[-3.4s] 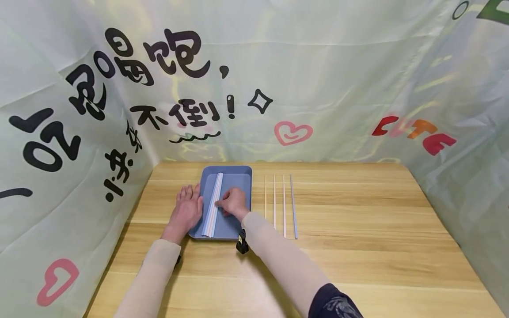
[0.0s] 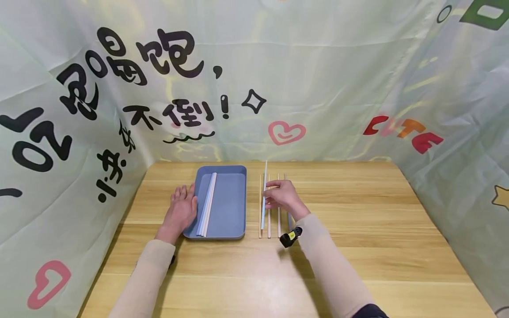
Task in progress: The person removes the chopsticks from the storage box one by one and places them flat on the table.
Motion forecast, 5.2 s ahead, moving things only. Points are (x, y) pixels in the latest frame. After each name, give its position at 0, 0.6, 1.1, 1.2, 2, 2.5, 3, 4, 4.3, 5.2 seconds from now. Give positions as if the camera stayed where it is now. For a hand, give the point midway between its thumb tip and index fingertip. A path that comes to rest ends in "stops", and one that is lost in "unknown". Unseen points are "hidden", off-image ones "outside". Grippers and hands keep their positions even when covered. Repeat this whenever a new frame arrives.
light blue chopstick: (265, 194) (281, 196) (296, 202) stops
right hand: (268, 191) (285, 194) (300, 199) (301, 200) (301, 203) (301, 203) (285, 189) (234, 191) (226, 194) (214, 205)

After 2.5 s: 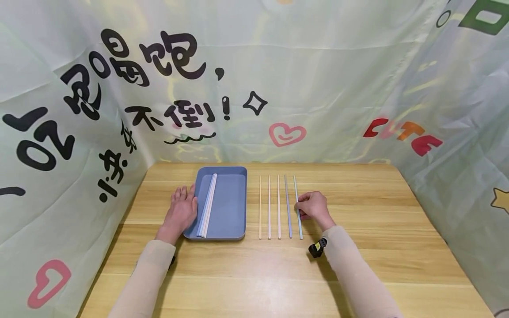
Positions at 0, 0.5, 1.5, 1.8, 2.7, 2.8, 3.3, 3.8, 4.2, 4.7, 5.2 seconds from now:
right hand: (301, 205) (285, 191) (235, 192) (227, 194) (215, 206) (214, 206) (215, 206) stops

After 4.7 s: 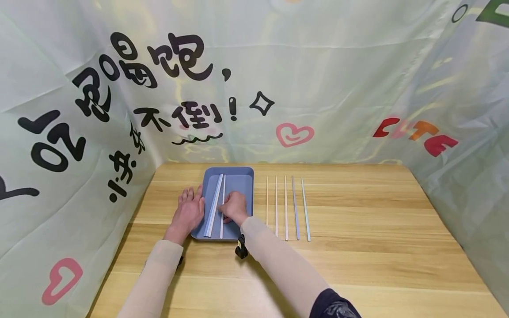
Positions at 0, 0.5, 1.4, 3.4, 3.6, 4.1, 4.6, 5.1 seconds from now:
pinkish white chopstick: (223, 206) (225, 207) (229, 202) (289, 196) (295, 197) (307, 203) (314, 203) (315, 205)
right hand: (225, 209) (225, 208) (231, 201) (293, 195) (299, 197) (311, 203) (317, 204) (320, 206)

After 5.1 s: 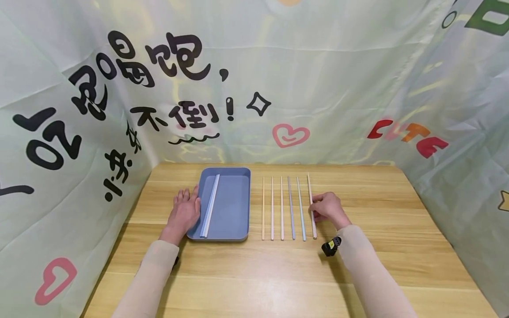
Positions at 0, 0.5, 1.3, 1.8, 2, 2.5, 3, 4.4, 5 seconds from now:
right hand: (316, 205) (315, 207) (294, 190) (264, 188) (254, 190) (230, 199) (221, 203) (217, 206) (217, 207)

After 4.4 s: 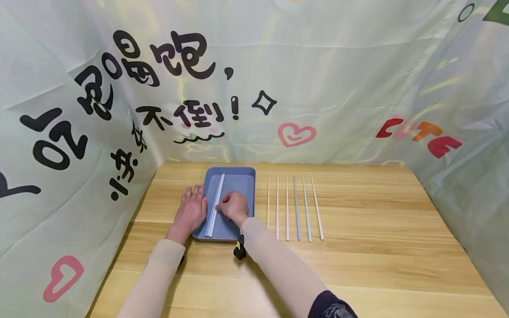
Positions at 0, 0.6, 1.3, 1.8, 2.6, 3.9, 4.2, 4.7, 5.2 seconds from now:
pale pink chopstick: (217, 206) (219, 205) (224, 206) (226, 207) (228, 205) (251, 196) (260, 196) (278, 198) (293, 201)
right hand: (222, 206) (222, 207) (226, 207) (228, 208) (230, 207) (253, 195) (263, 196) (281, 198) (295, 199)

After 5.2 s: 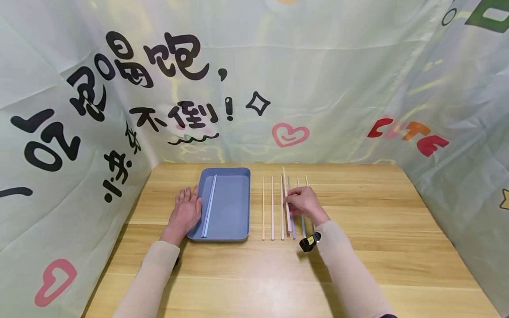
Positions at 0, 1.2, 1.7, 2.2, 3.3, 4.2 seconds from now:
pale pink chopstick: (287, 200) (317, 203) (324, 206) stops
right hand: (290, 198) (320, 203) (327, 205) (326, 205) (252, 188) (212, 203)

